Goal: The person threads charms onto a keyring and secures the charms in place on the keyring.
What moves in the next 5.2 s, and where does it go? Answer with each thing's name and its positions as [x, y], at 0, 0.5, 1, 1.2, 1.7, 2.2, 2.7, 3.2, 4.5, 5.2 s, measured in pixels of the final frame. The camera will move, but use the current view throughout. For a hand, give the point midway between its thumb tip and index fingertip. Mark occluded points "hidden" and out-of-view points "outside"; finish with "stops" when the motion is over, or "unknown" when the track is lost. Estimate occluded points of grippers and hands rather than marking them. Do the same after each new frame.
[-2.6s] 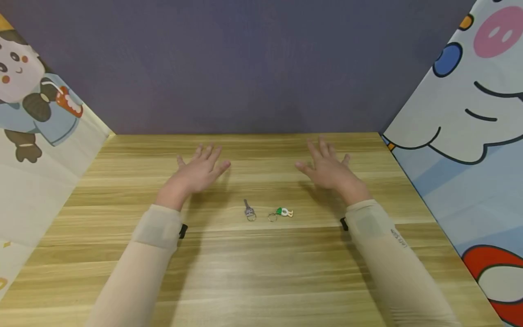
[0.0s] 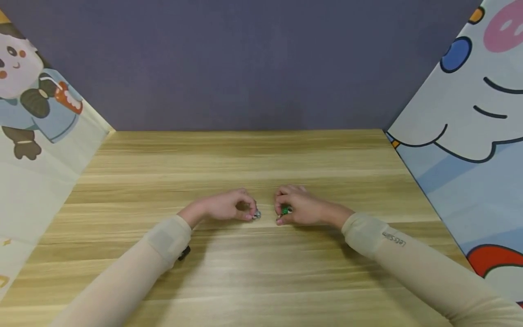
silver key with small ring: [257, 213] [256, 213] [251, 207] [247, 201] [248, 195] [242, 193] [250, 210] [262, 210] [264, 199] [270, 202]
left hand: [254, 221] [252, 220] [248, 209] [247, 201] [249, 194] [244, 193] [245, 196] [260, 211] [265, 198] [270, 201]
right hand: [281, 222] [284, 218] [286, 205] [287, 199] [284, 198] [283, 198] [283, 198] [284, 197] [280, 194] [279, 199]

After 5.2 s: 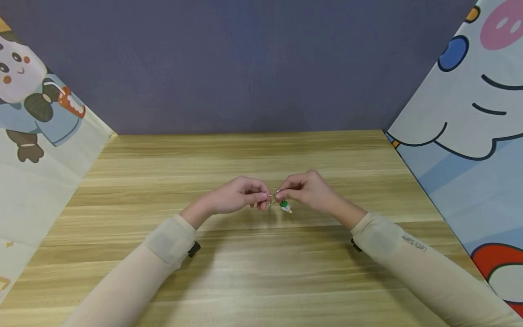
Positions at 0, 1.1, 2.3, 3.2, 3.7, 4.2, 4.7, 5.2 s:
silver key with small ring: [270, 202] [274, 202] [267, 194] [266, 191] [268, 185] [271, 185] [266, 192] [268, 189]
green and white charm keyring: [284, 205] [283, 205] [282, 201] [280, 197] stops
left hand: [270, 201] [273, 199] [271, 188] [266, 189] [268, 183] [269, 186] [269, 190] [268, 185]
right hand: [279, 199] [280, 199] [274, 192] [272, 187] [274, 180] [275, 182] [271, 188] [273, 182]

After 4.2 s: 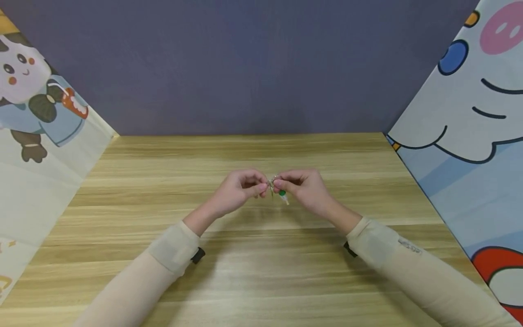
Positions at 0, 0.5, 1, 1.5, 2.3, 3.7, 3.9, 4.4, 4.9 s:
left hand: [270, 188] [270, 191] [269, 187] [269, 181] [267, 192] [264, 178] [265, 179] [270, 184] [268, 183]
right hand: [276, 184] [272, 189] [274, 183] [275, 180] [270, 190] [272, 174] [273, 173] [273, 181] [271, 180]

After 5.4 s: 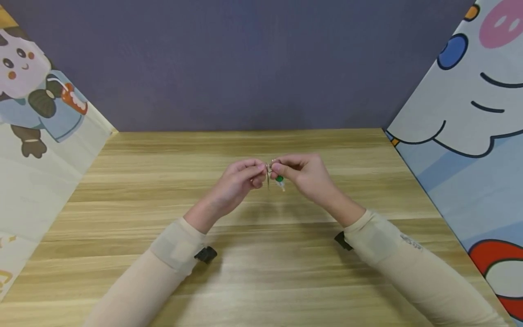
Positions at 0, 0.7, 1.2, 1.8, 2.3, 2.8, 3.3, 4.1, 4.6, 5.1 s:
silver key with small ring: [268, 176] [270, 178] [270, 177] [268, 177] [268, 176] [265, 177] [263, 175] [247, 183] [247, 188] [248, 204]
green and white charm keyring: [280, 181] [283, 183] [281, 184] [279, 182] [279, 181] [279, 180] [287, 177] [288, 183] [286, 189] [283, 200]
left hand: [266, 171] [273, 173] [271, 175] [267, 175] [266, 173] [268, 172] [267, 179] [257, 187] [255, 192] [255, 210]
right hand: [273, 167] [275, 172] [275, 172] [274, 170] [274, 169] [275, 169] [275, 175] [284, 186] [283, 192] [281, 204]

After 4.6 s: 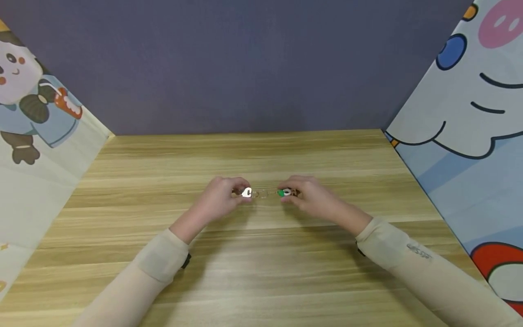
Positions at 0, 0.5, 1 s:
silver key with small ring: [245, 193] [246, 209] [246, 210]
green and white charm keyring: [284, 193] [282, 204] [281, 209]
left hand: [253, 196] [253, 214] [252, 214]
right hand: [281, 196] [280, 208] [280, 213]

